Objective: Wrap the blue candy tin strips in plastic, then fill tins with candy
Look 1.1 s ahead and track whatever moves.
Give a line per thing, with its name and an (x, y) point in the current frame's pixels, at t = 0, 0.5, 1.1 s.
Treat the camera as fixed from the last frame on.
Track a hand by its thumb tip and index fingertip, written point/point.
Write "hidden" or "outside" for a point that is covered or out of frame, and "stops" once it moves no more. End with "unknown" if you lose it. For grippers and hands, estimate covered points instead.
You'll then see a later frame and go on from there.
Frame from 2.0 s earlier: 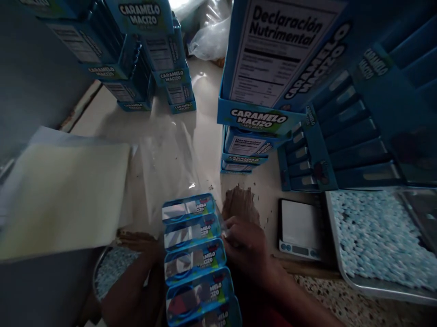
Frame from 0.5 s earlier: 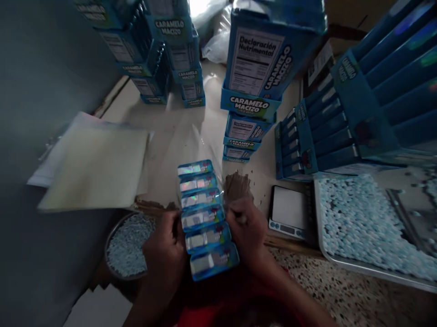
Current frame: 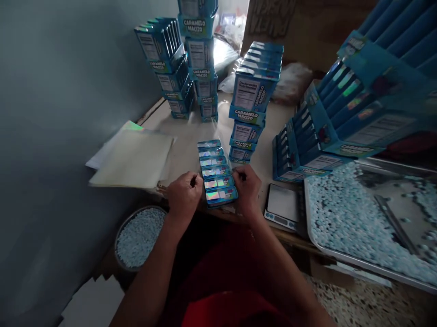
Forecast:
blue candy tin strip: (216, 173) (220, 192) (222, 194)
clear plastic bag: (213, 159) (216, 175) (219, 178)
left hand: (196, 179)/(197, 182) (198, 196)/(199, 198) (220, 228)/(195, 188)
right hand: (237, 174)/(234, 176) (242, 191)/(240, 194) (227, 229)/(237, 184)

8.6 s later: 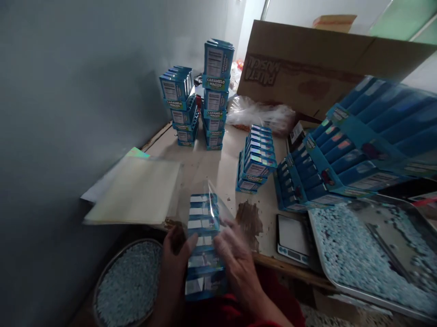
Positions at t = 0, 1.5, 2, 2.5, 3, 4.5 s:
blue candy tin strip: (206, 245) (198, 252) (203, 245) (206, 248) (203, 254) (226, 241)
clear plastic bag: (212, 209) (198, 182) (194, 171) (198, 178) (200, 186) (227, 207)
left hand: (194, 233)/(180, 224) (181, 205)/(186, 205) (182, 200)/(182, 206) (183, 208)/(180, 210) (187, 220)/(186, 227) (212, 238)/(210, 243)
right hand: (221, 237)/(217, 247) (214, 199)/(212, 203) (218, 200)/(216, 204) (222, 208)/(218, 203) (224, 214)/(221, 218) (247, 247)/(247, 248)

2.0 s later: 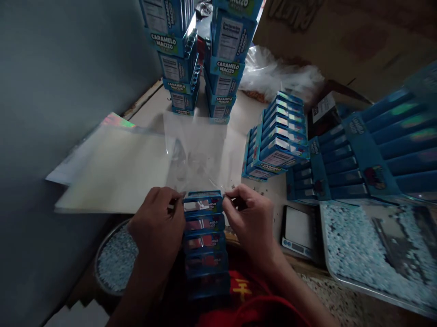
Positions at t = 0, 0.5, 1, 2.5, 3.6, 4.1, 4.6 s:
blue candy tin strip: (206, 245) (208, 243) (204, 245) (231, 236) (223, 228) (220, 251) (225, 241)
clear plastic bag: (195, 156) (200, 163) (202, 172) (236, 203) (233, 203) (230, 229) (232, 228)
left hand: (180, 194)/(180, 201) (181, 200)/(177, 200) (186, 212)/(185, 218) (218, 241)/(214, 244) (207, 236)/(212, 227) (201, 285)/(209, 270) (224, 292)/(212, 242)
right hand: (227, 197)/(224, 202) (230, 203)/(224, 196) (231, 209)/(226, 213) (256, 248)/(255, 248) (249, 243)/(247, 240) (262, 294)/(265, 297) (255, 293)/(256, 253)

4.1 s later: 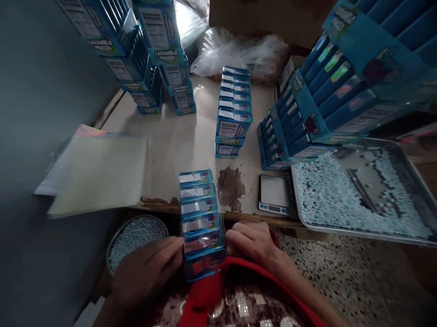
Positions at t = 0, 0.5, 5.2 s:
blue candy tin strip: (201, 224) (206, 217) hidden
blue candy tin strip: (234, 106) (234, 106) (200, 185)
left hand: (178, 249)/(185, 238) (204, 253)/(190, 217) (184, 193)/(188, 173)
right hand: (226, 244)/(233, 249) (226, 248)/(221, 214) (219, 189)/(213, 168)

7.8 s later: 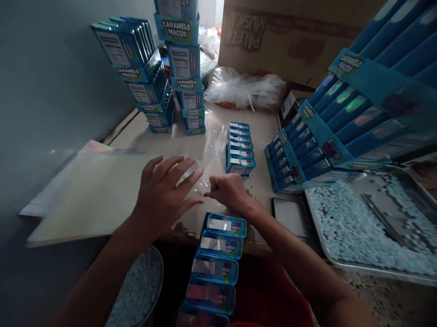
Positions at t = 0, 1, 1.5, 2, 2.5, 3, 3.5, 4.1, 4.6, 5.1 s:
blue candy tin strip: (214, 271) (214, 271) (214, 271) (216, 265) (216, 263) (214, 269) (218, 276) (222, 229) (221, 223) (223, 214)
clear plastic bag: (208, 159) (198, 145) (219, 171) (218, 172) (223, 174) (213, 181) (224, 227) (223, 199) (223, 199) (226, 195)
left hand: (197, 194)/(200, 176) (192, 197)/(195, 174) (198, 203)/(196, 207) (197, 211)/(197, 213) (201, 216)/(200, 218) (194, 220)/(191, 228) (188, 299)/(192, 299) (200, 294)/(189, 267) (208, 265)/(205, 244) (211, 261)/(199, 240)
right hand: (205, 194)/(213, 191) (230, 188)/(226, 192) (237, 218)/(236, 220) (242, 214)/(240, 221) (250, 226)/(246, 227) (241, 226)/(236, 233) (261, 322)/outside (259, 291)/(253, 268) (231, 272)/(232, 245) (237, 267)/(240, 252)

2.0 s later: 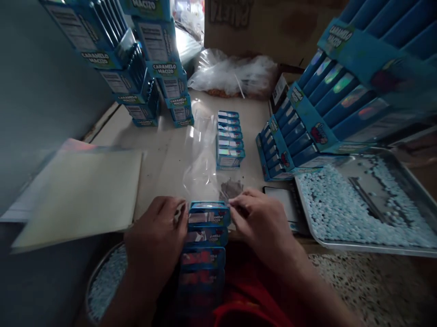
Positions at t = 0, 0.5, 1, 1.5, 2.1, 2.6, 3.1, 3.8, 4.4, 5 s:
blue candy tin strip: (204, 254) (203, 254) (204, 258) (209, 263) (210, 220) (210, 214) (212, 205) (214, 210) (208, 210) (215, 212)
clear plastic bag: (203, 163) (208, 165) (200, 173) (213, 217) (210, 191) (210, 191) (212, 187) (213, 193) (211, 194) (215, 198)
left hand: (183, 205)/(184, 206) (188, 209)/(186, 212) (184, 213)/(182, 221) (182, 286)/(187, 285) (191, 281)/(180, 258) (200, 254)/(197, 234) (203, 250)/(190, 232) (188, 250)/(185, 237) (179, 238)/(174, 239) (192, 250)/(194, 249)
right hand: (229, 204)/(228, 211) (237, 216)/(233, 217) (230, 216)/(225, 223) (250, 300)/(254, 315) (247, 273)/(242, 253) (222, 259)/(222, 234) (227, 253)/(230, 240) (241, 249)/(242, 234) (238, 232)/(235, 240) (229, 258)/(216, 266)

